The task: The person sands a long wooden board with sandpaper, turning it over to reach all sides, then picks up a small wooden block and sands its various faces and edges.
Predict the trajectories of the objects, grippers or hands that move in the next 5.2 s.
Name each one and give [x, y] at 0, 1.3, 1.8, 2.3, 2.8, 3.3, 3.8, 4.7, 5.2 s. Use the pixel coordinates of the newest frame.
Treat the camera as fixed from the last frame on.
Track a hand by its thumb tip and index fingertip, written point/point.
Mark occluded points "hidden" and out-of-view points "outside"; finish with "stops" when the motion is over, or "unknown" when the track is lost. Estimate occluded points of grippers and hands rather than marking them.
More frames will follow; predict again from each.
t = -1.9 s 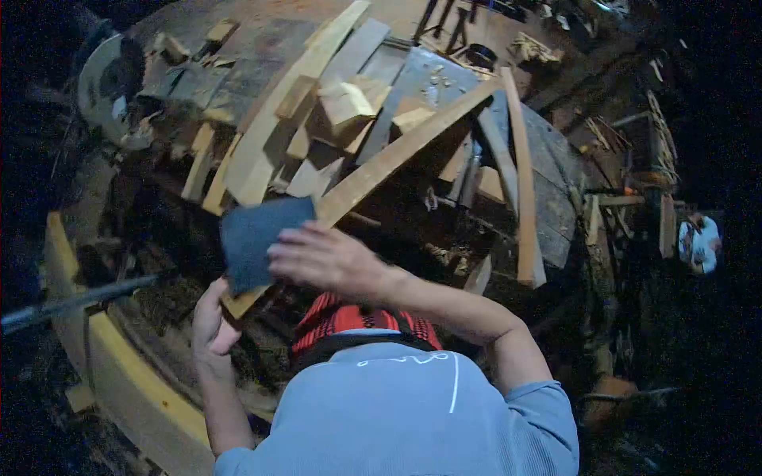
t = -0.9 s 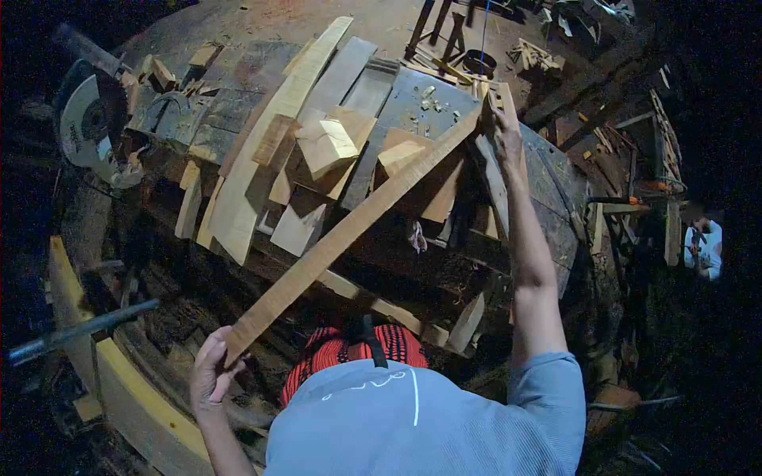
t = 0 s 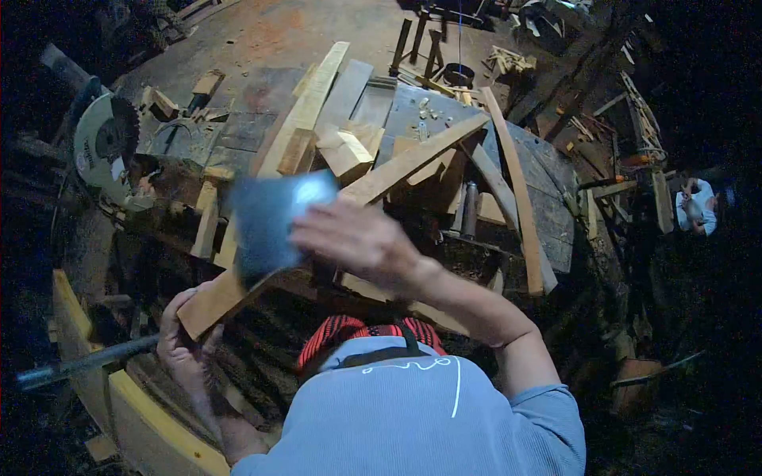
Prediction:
long brown wooden board: [361, 193] [329, 223] [336, 215] [343, 211] [334, 223] [371, 205] [370, 203] [348, 202] [362, 198]
dark sandpaper sheet: [280, 223] [471, 110] [214, 294] [256, 257] [230, 283] [251, 293] [432, 154] [453, 138] [290, 196]
left hand: [220, 324]/[190, 290] [219, 308]/[198, 290] [218, 324]/[181, 291] [216, 317]/[196, 285] [198, 319]/[201, 292] [215, 318]/[221, 294] [220, 311]/[224, 283] [157, 314]/[162, 294] [135, 335]/[147, 288]
right hand: [329, 252]/[299, 233] [463, 130]/[457, 117] [266, 316]/[227, 311] [318, 268]/[293, 257] [260, 298]/[224, 287] [296, 290]/[257, 289] [456, 175]/[437, 152] [460, 158]/[453, 145] [321, 224]/[289, 209]

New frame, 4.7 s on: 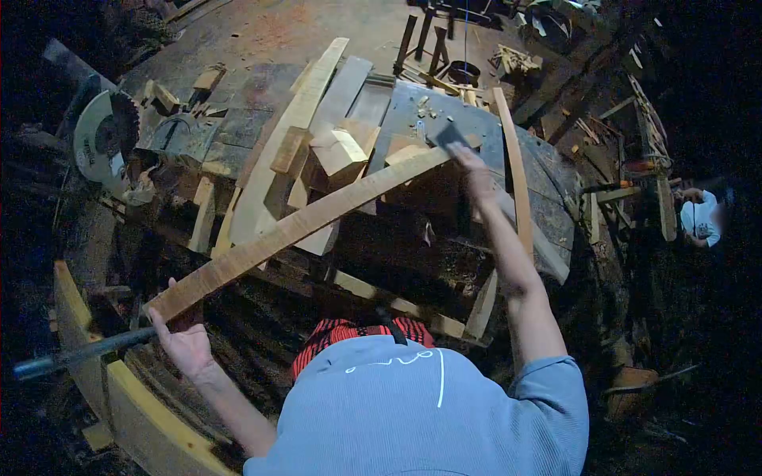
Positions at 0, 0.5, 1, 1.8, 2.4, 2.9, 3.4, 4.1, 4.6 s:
long brown wooden board: [337, 203] [348, 201] [359, 197] [317, 218] [329, 204] [328, 211] [352, 220] [347, 227] [327, 221]
dark sandpaper sheet: [450, 138] [269, 201] [302, 218] [380, 145] [383, 169] [485, 144] [222, 291] [487, 160] [466, 186]
left hand: [148, 310]/[153, 290] [125, 331]/[137, 286] [124, 342]/[139, 296] [127, 326]/[141, 294] [138, 309]/[145, 288] [130, 324]/[144, 300] [112, 337]/[131, 328] [112, 351]/[138, 345] [126, 341]/[142, 301]
right hand: [456, 159]/[449, 145] [302, 229]/[267, 214] [335, 240]/[301, 228] [401, 174]/[387, 152] [401, 193]/[389, 170] [489, 170]/[485, 147] [266, 319]/[221, 314] [489, 168]/[486, 153] [456, 214]/[466, 187]

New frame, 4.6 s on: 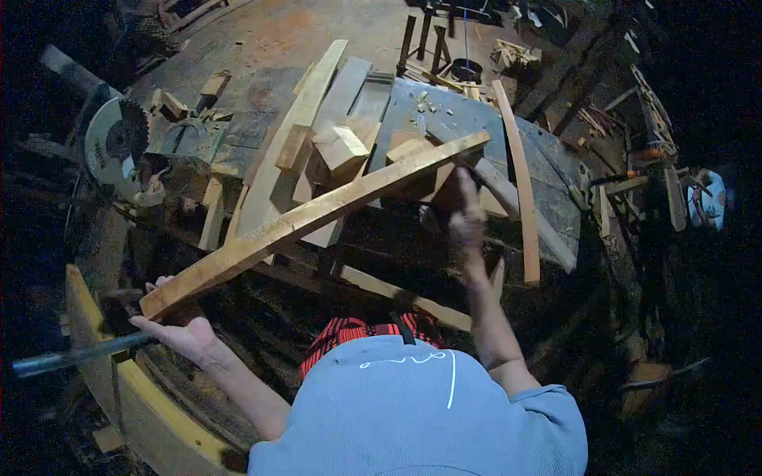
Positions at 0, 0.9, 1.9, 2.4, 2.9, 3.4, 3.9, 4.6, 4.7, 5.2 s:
long brown wooden board: [327, 208] [319, 220] [287, 242] [228, 288] [228, 284] [245, 272] [254, 266] [304, 234] [306, 233] [323, 223]
dark sandpaper sheet: [462, 170] [387, 182] [446, 124] [250, 264] [247, 267] [175, 330] [279, 256] [405, 184] [393, 187] [400, 178]
left hand: [132, 323]/[149, 286] [136, 335]/[152, 300] [138, 341]/[155, 309] [154, 333]/[165, 311] [158, 324]/[168, 308] [160, 338]/[157, 300] [165, 315]/[176, 273] [138, 333]/[147, 303] [139, 330]/[149, 302] [138, 326]/[145, 307]
right hand: [454, 199]/[462, 171] [406, 205]/[386, 189] [465, 148]/[456, 121] [279, 312]/[241, 293] [270, 291]/[229, 251] [205, 356]/[150, 329] [299, 279]/[251, 256] [409, 201]/[390, 165] [399, 208]/[378, 170] [413, 196]/[392, 161]

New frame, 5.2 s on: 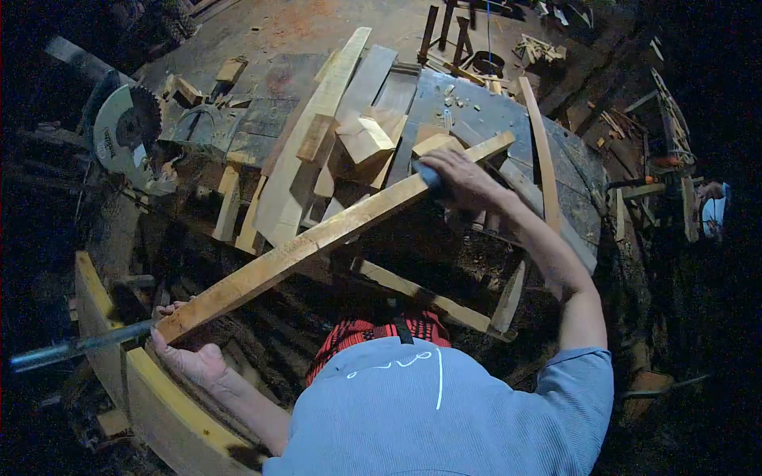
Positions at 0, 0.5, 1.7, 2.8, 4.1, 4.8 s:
long brown wooden board: [349, 221] [335, 226] [354, 187] [333, 185] [327, 188] [345, 183]
dark sandpaper sheet: [430, 176] [493, 142] [286, 227] [505, 124] [256, 242] [482, 123]
left hand: [151, 329]/[158, 307] [146, 330]/[161, 308] [150, 315]/[155, 280] [129, 286]/[136, 273] [127, 300]/[141, 284] [133, 291]/[138, 285]
right hand: [441, 195]/[423, 159] [491, 162]/[494, 128] [307, 245]/[272, 205] [505, 128]/[508, 106] [261, 265]/[213, 242] [487, 143]/[477, 109]

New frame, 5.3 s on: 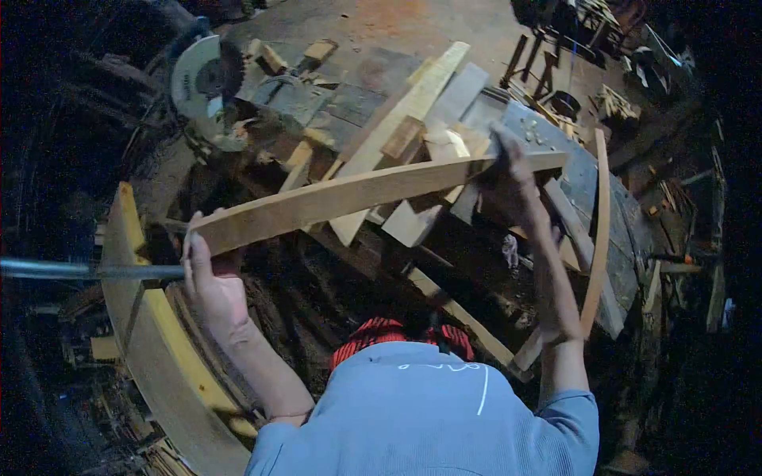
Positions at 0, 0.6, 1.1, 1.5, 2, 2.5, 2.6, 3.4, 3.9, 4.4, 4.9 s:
long brown wooden board: [369, 190] [434, 189] [383, 204] [409, 254] [484, 225] [514, 207] [465, 242] [457, 235] [521, 190] [509, 195] [513, 196]
dark sandpaper sheet: [492, 161] [341, 211] [474, 178] [426, 244] [419, 274] [468, 245] [489, 233] [607, 216] [498, 216] [491, 233] [503, 225]
left hand: [191, 237]/[197, 213] [191, 261]/[194, 236] [194, 265]/[196, 243] [336, 297]/[315, 257] [400, 314]/[388, 295] [374, 318]/[368, 293] [368, 319]/[362, 295] [355, 321]/[351, 298] [435, 272]/[427, 249] [435, 272]/[427, 252] [446, 266]/[440, 249]
right hand: [484, 171]/[497, 129] [360, 224]/[344, 182] [473, 187]/[472, 159] [444, 234]/[425, 221] [430, 279]/[404, 265] [480, 244]/[465, 222] [493, 238]/[478, 214] [599, 198]/[600, 188] [498, 204]/[484, 205] [516, 224]/[489, 207] [498, 215]/[488, 207]

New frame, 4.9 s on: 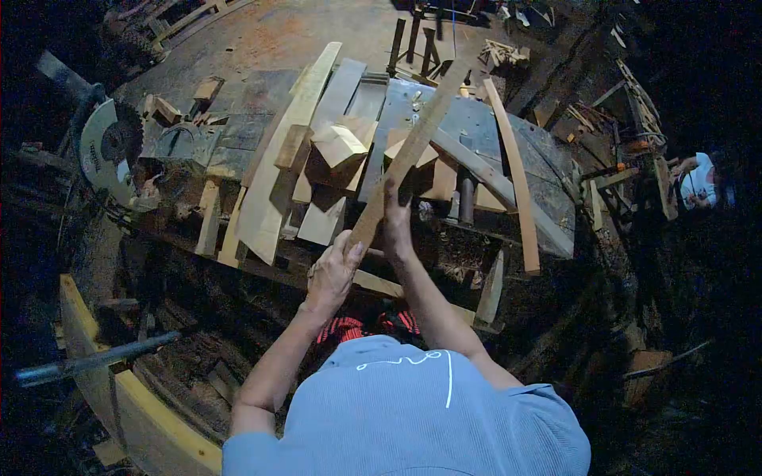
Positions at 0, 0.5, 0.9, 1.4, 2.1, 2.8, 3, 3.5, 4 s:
long brown wooden board: [405, 161] [409, 199] [362, 194] [253, 107] [275, 106] [269, 125] stops
dark sandpaper sheet: [402, 190] [480, 117] [541, 157] [508, 298] [473, 298] [524, 280] [549, 304] [563, 295] [528, 269]
long reddish wooden board: [518, 170] [518, 170] [518, 170] [518, 170] [518, 170] [518, 170] [518, 170] [521, 199] [516, 216]
left hand: [358, 245]/[349, 234] [335, 296]/[326, 276] [290, 291]/[283, 275] [233, 145]/[229, 145] [244, 148]/[241, 150] [476, 250]/[472, 263] [514, 228]/[514, 247] [526, 231]/[531, 251] [512, 267]/[515, 276]
right hand: [392, 182]/[385, 180] [477, 106]/[462, 110] [548, 168]/[534, 156] [506, 297]/[492, 296] [462, 295]/[475, 297] [511, 288]/[520, 277] [536, 311]/[536, 303] [554, 301]/[558, 290] [519, 270]/[535, 255]

